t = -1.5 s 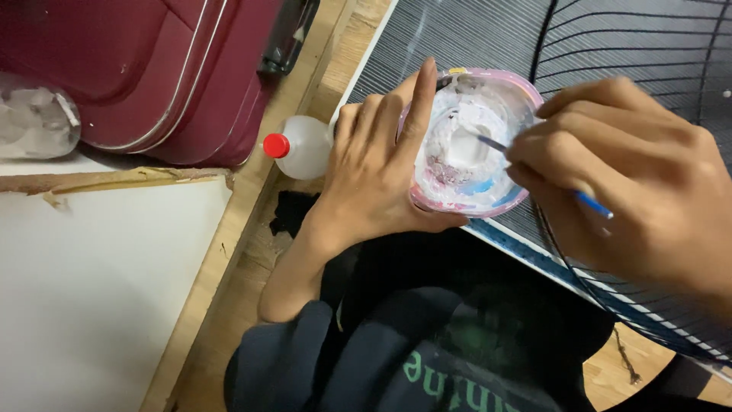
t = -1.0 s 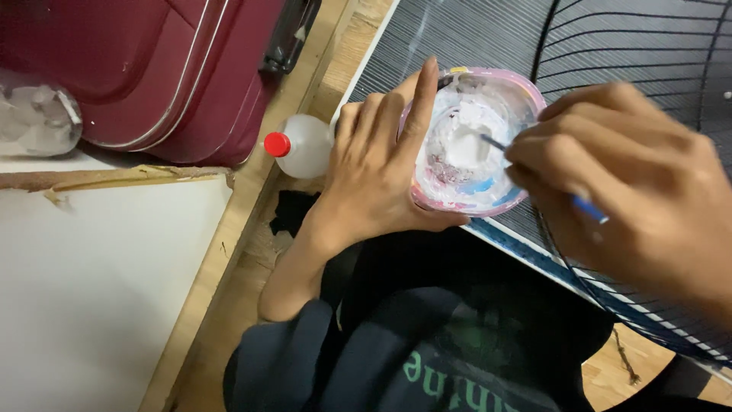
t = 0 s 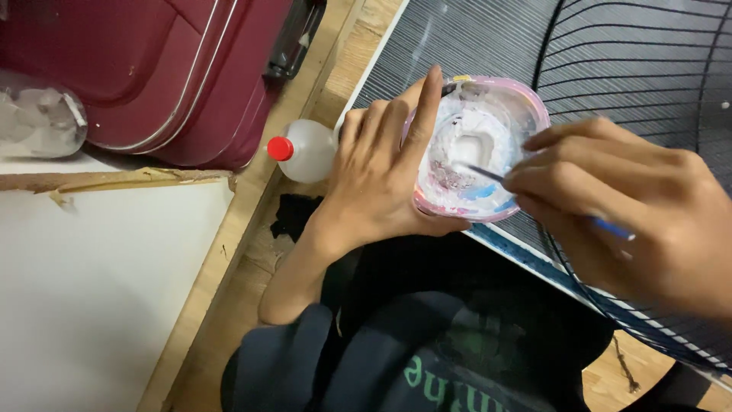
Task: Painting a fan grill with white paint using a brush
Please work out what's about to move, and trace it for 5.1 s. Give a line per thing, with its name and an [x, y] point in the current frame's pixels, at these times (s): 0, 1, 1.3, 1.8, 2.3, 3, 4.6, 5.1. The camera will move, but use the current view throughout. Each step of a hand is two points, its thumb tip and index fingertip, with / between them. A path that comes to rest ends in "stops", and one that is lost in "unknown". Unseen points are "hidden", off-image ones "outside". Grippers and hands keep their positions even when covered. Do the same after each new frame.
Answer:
blue-handled paintbrush: [540, 197] [550, 193] [543, 194] [567, 174] [558, 201] [593, 187] hidden outside
left hand: [482, 232]/[432, 80] [486, 229]/[434, 82] [484, 234]/[434, 84] [485, 234]/[434, 85] [483, 231]/[431, 84] [481, 235]/[432, 90] [497, 250]/[468, 142] [624, 323]/[658, 319]
right hand: [520, 193]/[510, 188] [530, 188]/[520, 178] [525, 199]/[512, 183] [554, 166]/[552, 166] [536, 196]/[528, 192] [572, 177]/[559, 180] unknown

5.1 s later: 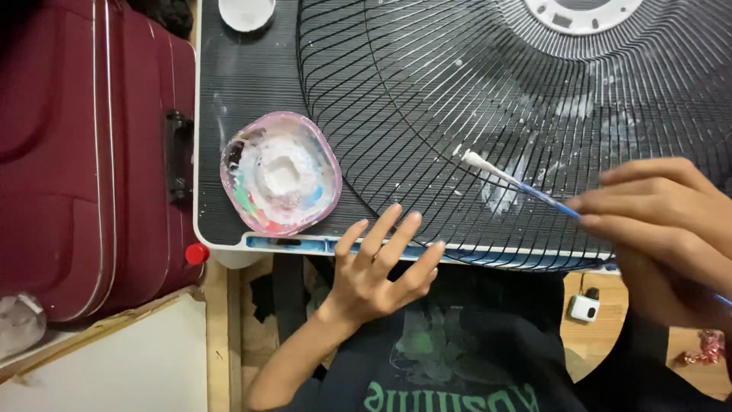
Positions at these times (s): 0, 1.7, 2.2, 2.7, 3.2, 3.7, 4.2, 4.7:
blue-handled paintbrush: [566, 211] [596, 182] [462, 120] [441, 126] [451, 146] [469, 152] [479, 169] [461, 150]
left hand: [431, 264]/[440, 248] [415, 267]/[414, 242] [409, 259]/[407, 238] [407, 267]/[409, 236] [406, 270]/[407, 237] [404, 269]/[407, 238] [403, 271]/[408, 238] [403, 276]/[407, 236]
right hand: [641, 260]/[578, 225] [677, 193]/[632, 192] [467, 123]/[446, 117] [455, 130]/[432, 126] [471, 149]/[445, 144] [502, 165]/[473, 159] [509, 180]/[482, 168] [496, 160]/[465, 156]

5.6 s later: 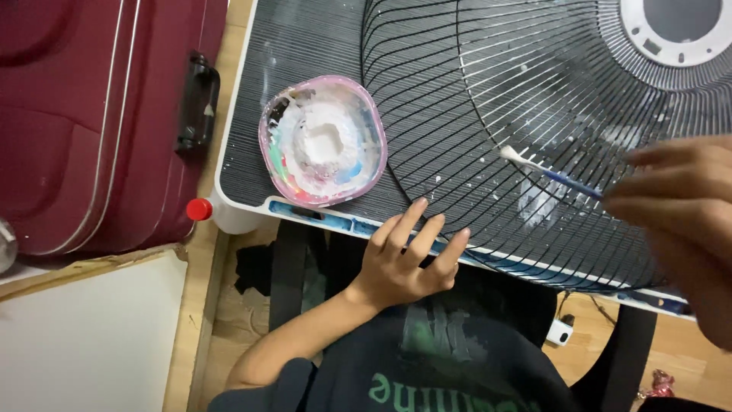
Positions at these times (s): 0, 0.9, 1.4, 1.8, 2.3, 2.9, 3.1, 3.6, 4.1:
blue-handled paintbrush: [596, 195] [617, 190] [595, 194] [596, 207] [640, 214] [614, 183] [643, 221] [655, 222] [659, 202]
right hand: [652, 222]/[606, 209] [693, 226]/[639, 214] [657, 239]/[612, 211] [664, 258]/[612, 227] [687, 243]/[658, 230] [677, 225]/[622, 202] [669, 233]/[657, 239] [719, 240]/[680, 234] [701, 225]/[679, 223]

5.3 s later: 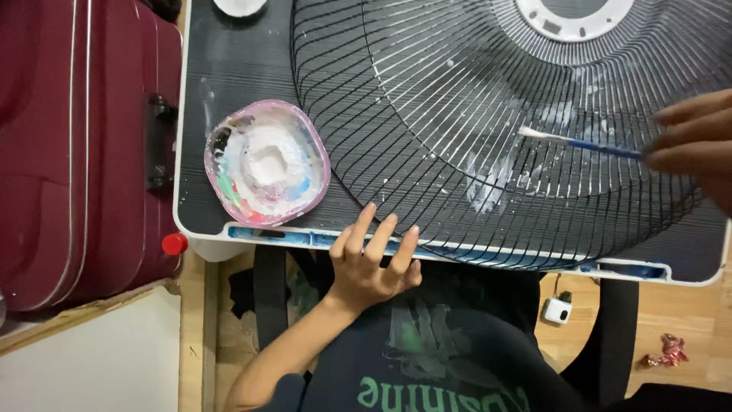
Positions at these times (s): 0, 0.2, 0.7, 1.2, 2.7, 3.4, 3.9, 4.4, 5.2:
blue-handled paintbrush: [620, 151] [561, 109] [542, 124] [515, 141] [572, 134] [556, 105] [666, 25] outside [497, 155]
right hand: [679, 160]/[641, 157] [623, 137]/[576, 124] [581, 144]/[536, 134] [572, 123]/[528, 142] [586, 143]/[563, 146] [618, 73]/[585, 99] [584, 49]/[573, 68] [621, 19]/[610, 5] [486, 127]/[485, 149]

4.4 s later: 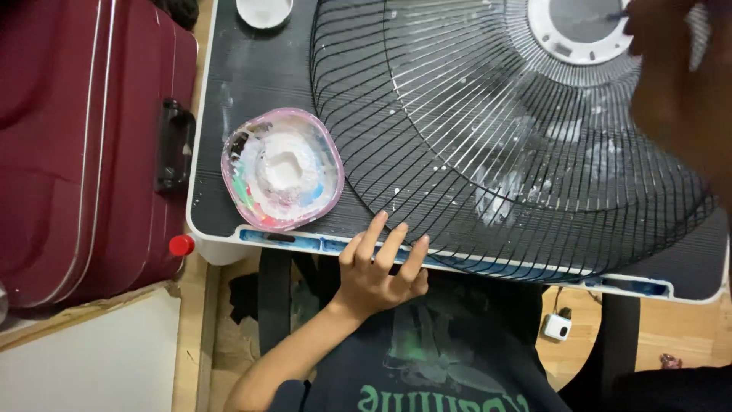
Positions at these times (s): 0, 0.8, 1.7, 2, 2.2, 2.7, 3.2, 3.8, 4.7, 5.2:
blue-handled paintbrush: [623, 15] [511, 167] [580, 116] [589, 105] [635, 59] [592, 44] [514, 73] [469, 74] [421, 32] [444, 40]
right hand: [631, 41]/[620, 28] [500, 139]/[499, 160] [566, 80]/[559, 114] [543, 95]/[530, 120] [595, 47]/[588, 70] [576, 27]/[569, 61] [466, 82]/[462, 77] [426, 82]/[434, 87] [415, 23]/[420, 44] [415, 48]/[419, 60]

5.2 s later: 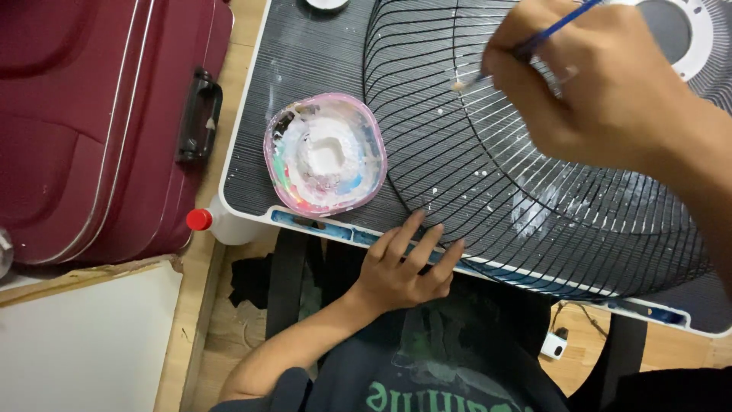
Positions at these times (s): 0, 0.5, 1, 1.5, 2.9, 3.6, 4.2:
blue-handled paintbrush: [532, 44] [551, 53] [568, 54] [626, 84] [536, 6] [556, 2] [592, 42]
right hand: [499, 48]/[500, 61] [514, 60]/[509, 74] [520, 72]/[519, 85] [553, 83]/[551, 98] outside/[547, 34] [550, 8]/[546, 42] [517, 55]/[514, 81]

